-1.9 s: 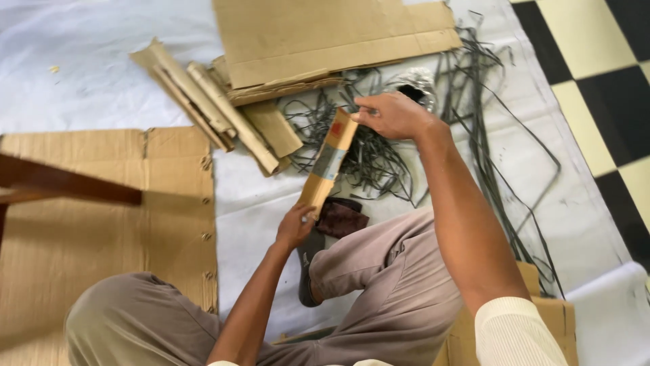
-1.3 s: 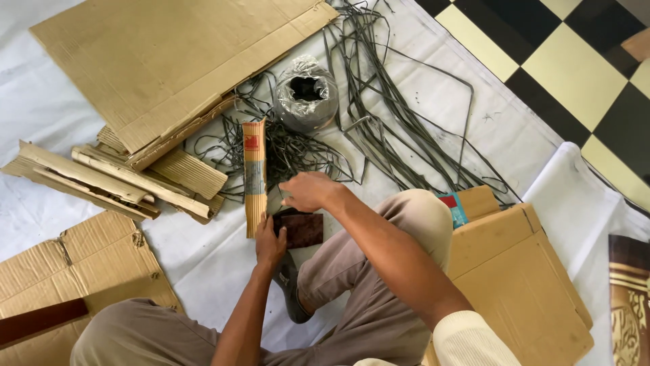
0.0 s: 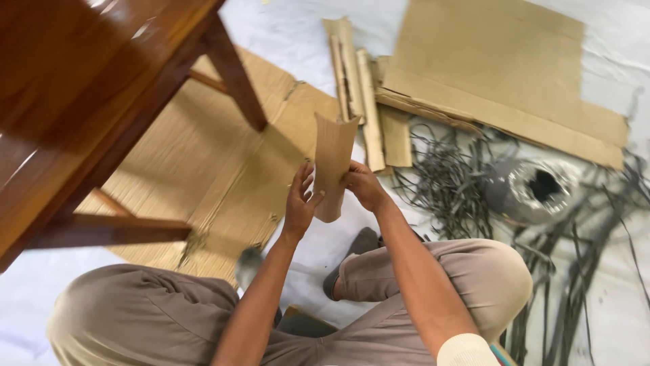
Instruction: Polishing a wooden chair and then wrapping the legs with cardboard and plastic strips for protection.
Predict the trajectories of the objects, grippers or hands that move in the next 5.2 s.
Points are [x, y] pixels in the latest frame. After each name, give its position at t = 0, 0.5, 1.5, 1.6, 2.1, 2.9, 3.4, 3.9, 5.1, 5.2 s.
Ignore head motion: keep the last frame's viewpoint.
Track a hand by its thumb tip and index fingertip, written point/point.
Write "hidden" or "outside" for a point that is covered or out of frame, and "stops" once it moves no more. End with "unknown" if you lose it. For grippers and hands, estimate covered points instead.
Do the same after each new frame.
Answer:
curved corrugated cardboard piece: [333, 166] [186, 214] [128, 237] [128, 236] [135, 221] stops
left hand: [322, 193]/[306, 165] [188, 236]/[161, 227] [124, 253]/[92, 249] [128, 255]/[91, 254] [182, 251]/[182, 251] [307, 203]/[306, 203] [368, 206]/[364, 202] [375, 206]/[370, 203] [392, 183]/[392, 180] [400, 176]/[400, 173]
right hand: [341, 178]/[334, 166] [204, 227]/[193, 213] [145, 250]/[140, 223] [148, 252]/[142, 218] [162, 239]/[173, 200] [306, 198]/[319, 185] [390, 201]/[404, 196] [442, 196]/[447, 191] [425, 163]/[422, 168] [423, 164]/[420, 167]

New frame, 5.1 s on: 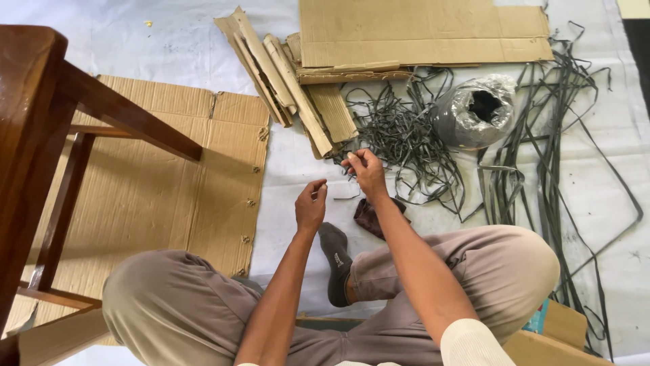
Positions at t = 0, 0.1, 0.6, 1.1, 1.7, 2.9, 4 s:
curved corrugated cardboard piece: [61, 336] [61, 336] [61, 336] [61, 336] [61, 336] [61, 336] [75, 308]
short dark plastic strip: [350, 178] [350, 179] [349, 172] [371, 185] [372, 182] [175, 254] [93, 293]
left hand: [325, 186]/[324, 182] [330, 177]/[329, 172] [347, 163]/[349, 164] [376, 157]/[382, 159] [366, 151]/[372, 152] [118, 308]/[100, 308] [49, 325]/outside
right hand: [349, 155]/[349, 159] [348, 157]/[346, 160] [349, 172]/[350, 176] [376, 189]/[378, 190] [380, 194]/[381, 194] [176, 255]/[184, 257] [100, 297]/[110, 296]

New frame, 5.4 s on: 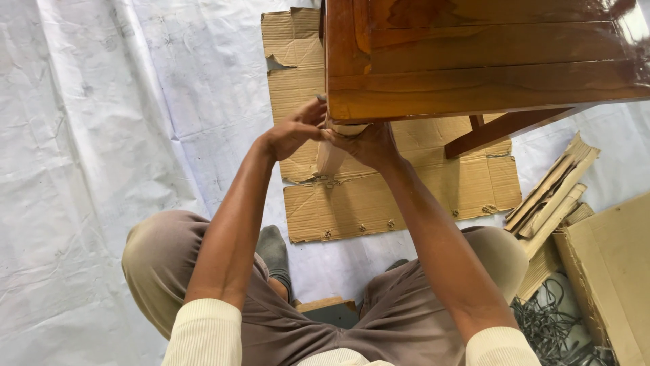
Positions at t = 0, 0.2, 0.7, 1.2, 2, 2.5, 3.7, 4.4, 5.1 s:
curved corrugated cardboard piece: [333, 150] [332, 150] [336, 149] [341, 138] [344, 125] stops
short dark plastic strip: [323, 102] [314, 94] [317, 116] [328, 114] [336, 130] [331, 137] [335, 135] [332, 135] [331, 131]
left hand: [326, 140]/[338, 96] [315, 102]/[327, 90] [320, 115]/[325, 115] [325, 118]/[328, 116] [336, 136]/[334, 136] [336, 148]/[333, 147] [327, 142]/[331, 142] [328, 139]/[332, 136] [328, 136]/[334, 136]
right hand: [324, 136]/[333, 115] [322, 135]/[333, 113] [327, 131]/[339, 113] [345, 129]/[354, 112] [346, 130]/[350, 133] [342, 131]/[337, 137] [339, 140]/[338, 146] [342, 143]/[340, 137] [341, 144]/[342, 141]

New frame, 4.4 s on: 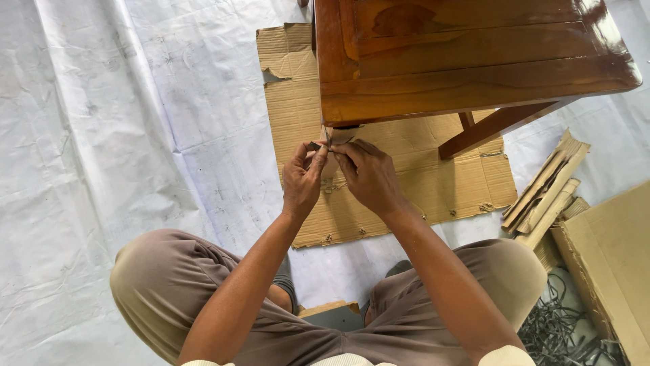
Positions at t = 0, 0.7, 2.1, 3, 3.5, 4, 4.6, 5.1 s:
left hand: [324, 149]/[328, 146] [324, 146]/[330, 146] [321, 148]/[322, 151] [320, 142]/[321, 146] [331, 152]/[330, 154] [332, 147]/[334, 133] [332, 145]/[334, 138] [334, 146]/[335, 138]
right hand: [337, 154]/[336, 148] [336, 154]/[338, 152] [336, 158]/[339, 151] [351, 148]/[349, 150] [338, 152]/[336, 140] [345, 149]/[342, 140] [345, 151]/[343, 138] [344, 146]/[348, 141]

